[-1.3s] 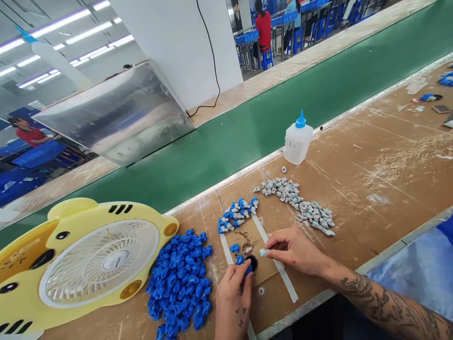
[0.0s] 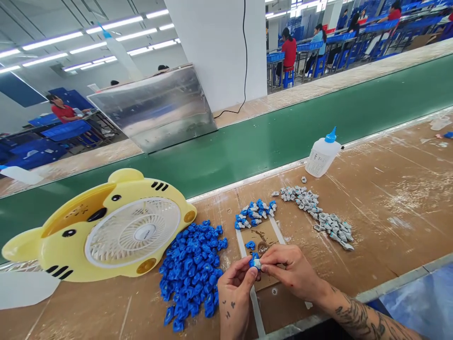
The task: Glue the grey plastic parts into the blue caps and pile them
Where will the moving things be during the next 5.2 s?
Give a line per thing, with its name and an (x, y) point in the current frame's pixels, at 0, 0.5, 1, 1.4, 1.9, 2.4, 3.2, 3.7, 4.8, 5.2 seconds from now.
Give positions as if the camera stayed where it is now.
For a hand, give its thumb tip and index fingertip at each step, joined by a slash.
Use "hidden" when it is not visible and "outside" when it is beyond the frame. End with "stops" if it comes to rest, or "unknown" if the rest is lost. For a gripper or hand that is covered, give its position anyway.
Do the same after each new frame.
blue plastic cap: (253, 261) (258, 205) hidden hidden hidden hidden hidden hidden hidden hidden
grey plastic part: (258, 264) (263, 206) hidden hidden hidden hidden hidden hidden hidden hidden
blue plastic cap: hidden hidden (239, 253) (246, 257) (253, 260) (263, 267) (260, 265) (253, 261) hidden hidden
grey plastic part: hidden hidden hidden hidden (289, 244) (285, 250) (268, 263) (258, 263) hidden hidden
left hand: (257, 265)/(253, 258) (217, 248)/(231, 243) (241, 254)/(237, 247) (250, 259)/(244, 250) (255, 262)/(251, 254) (262, 269)/(266, 263) (263, 268)/(255, 265) (256, 265)/(251, 261) (219, 230)/(226, 233) (227, 234)/(230, 234)
right hand: (257, 267)/(254, 274) (258, 207)/(256, 211) (292, 193)/(288, 194) (281, 202)/(278, 207) (288, 244)/(281, 244) (285, 249)/(282, 251) (270, 265)/(266, 268) (261, 265)/(256, 266) (271, 198)/(268, 201) (274, 195)/(271, 197)

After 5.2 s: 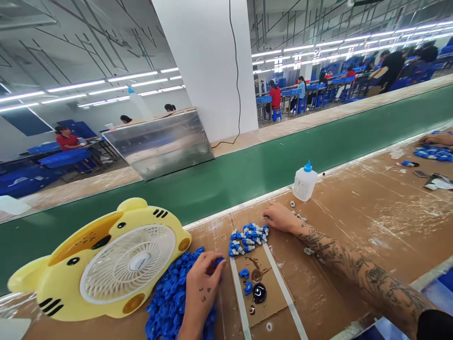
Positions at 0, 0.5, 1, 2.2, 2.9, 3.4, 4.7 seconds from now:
blue plastic cap: (219, 261) (244, 284) (252, 294) (261, 287) (250, 233) hidden hidden
grey plastic part: hidden (279, 272) (277, 280) (267, 282) (255, 232) hidden hidden
left hand: (222, 260)/(226, 259) (244, 287)/(241, 283) (254, 295)/(252, 292) (265, 288)/(258, 285) (220, 272)/(229, 265) (212, 273)/(226, 270) (254, 295)/(258, 285)
right hand: (268, 219)/(264, 221) (277, 274)/(274, 274) (277, 282)/(274, 283) (267, 284)/(262, 284) (253, 235)/(252, 239) (284, 222)/(282, 230) (277, 278)/(273, 284)

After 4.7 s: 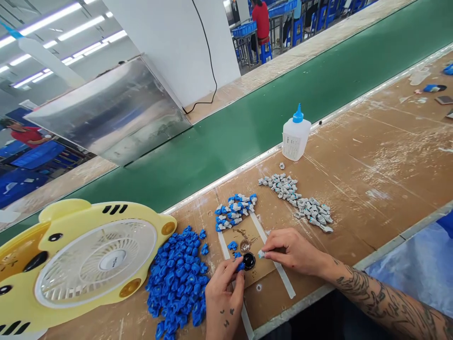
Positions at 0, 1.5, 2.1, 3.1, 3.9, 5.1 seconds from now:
blue plastic cap: (241, 266) (236, 249) (216, 218) hidden hidden hidden
grey plastic part: (261, 254) (242, 250) (220, 218) hidden hidden hidden
blue plastic cap: hidden hidden hidden (215, 257) (243, 266) (243, 267)
grey plastic part: hidden hidden hidden (273, 240) (258, 254) (248, 266)
left hand: (239, 269)/(244, 258) (240, 252)/(234, 241) (215, 221)/(218, 214) (216, 258)/(219, 249) (242, 270)/(246, 262) (245, 268)/(241, 263)
right hand: (260, 253)/(259, 256) (244, 251)/(240, 248) (299, 214)/(296, 224) (276, 240)/(271, 247) (261, 254)/(256, 257) (248, 267)/(244, 270)

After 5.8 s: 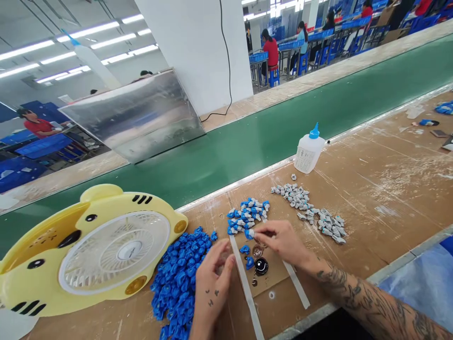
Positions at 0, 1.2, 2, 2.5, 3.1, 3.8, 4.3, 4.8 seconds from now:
blue plastic cap: hidden (247, 265) (257, 269) (255, 267) (252, 259) hidden hidden hidden
grey plastic part: hidden (290, 236) (282, 252) (269, 257) (258, 259) hidden hidden hidden
left hand: (230, 251)/(231, 240) (251, 269)/(248, 260) (259, 272)/(262, 264) (257, 269)/(250, 265) (254, 261)/(251, 255) (207, 252)/(221, 247) (217, 249)/(225, 253) (216, 262)/(226, 258)
right hand: (253, 232)/(251, 234) (294, 236)/(288, 239) (283, 250)/(280, 257) (271, 259)/(265, 263) (258, 259)/(253, 264) (264, 213)/(261, 215) (309, 219)/(309, 229) (291, 244)/(282, 246)

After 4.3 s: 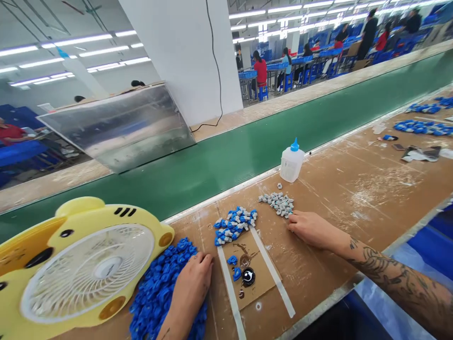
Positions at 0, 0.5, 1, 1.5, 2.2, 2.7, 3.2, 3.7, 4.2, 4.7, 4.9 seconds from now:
blue plastic cap: hidden hidden (226, 277) (243, 280) (242, 282) (247, 280) (250, 275) (247, 279) (259, 226) (256, 223) (256, 223)
grey plastic part: hidden (270, 249) (270, 261) (267, 265) (265, 263) (266, 262) (259, 267) (253, 277) (263, 225) stops
left hand: (205, 263)/(213, 267) (204, 277)/(214, 273) (232, 275)/(229, 273) (244, 282)/(239, 276) (244, 285)/(241, 280) (248, 283)/(249, 277) (249, 277)/(241, 274) (251, 280)/(247, 276) (191, 282)/(206, 274) (202, 267)/(212, 271) (201, 267)/(213, 266)
right hand: (295, 228)/(296, 238) (278, 253)/(270, 256) (265, 268)/(264, 266) (265, 267)/(263, 267) (266, 268)/(264, 268) (267, 266)/(266, 267) (259, 269)/(254, 270) (253, 276)/(246, 282) (263, 224)/(262, 229) (283, 211)/(279, 212) (279, 213)/(278, 218)

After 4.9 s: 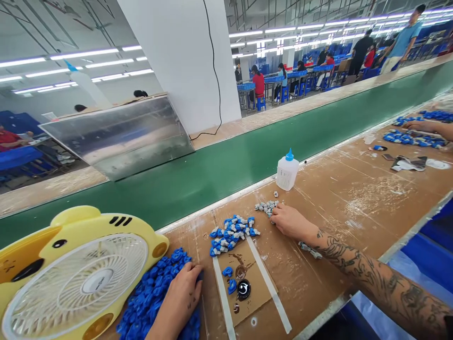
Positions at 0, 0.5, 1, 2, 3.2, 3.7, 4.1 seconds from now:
blue plastic cap: hidden (210, 281) (213, 297) (238, 297) (239, 296) (225, 299) (228, 289)
grey plastic part: hidden (269, 236) (269, 238) (270, 263) (244, 294) (229, 299) (233, 286)
left hand: (195, 280)/(207, 278) (215, 282)/(212, 273) (216, 298)/(215, 290) (237, 298)/(238, 292) (243, 300)/(238, 294) (228, 302)/(226, 296) (227, 302)/(223, 283)
right hand: (274, 222)/(274, 227) (276, 228)/(275, 234) (270, 237)/(268, 240) (272, 261)/(269, 269) (245, 293)/(241, 300) (232, 298)/(227, 305) (233, 284)/(232, 289)

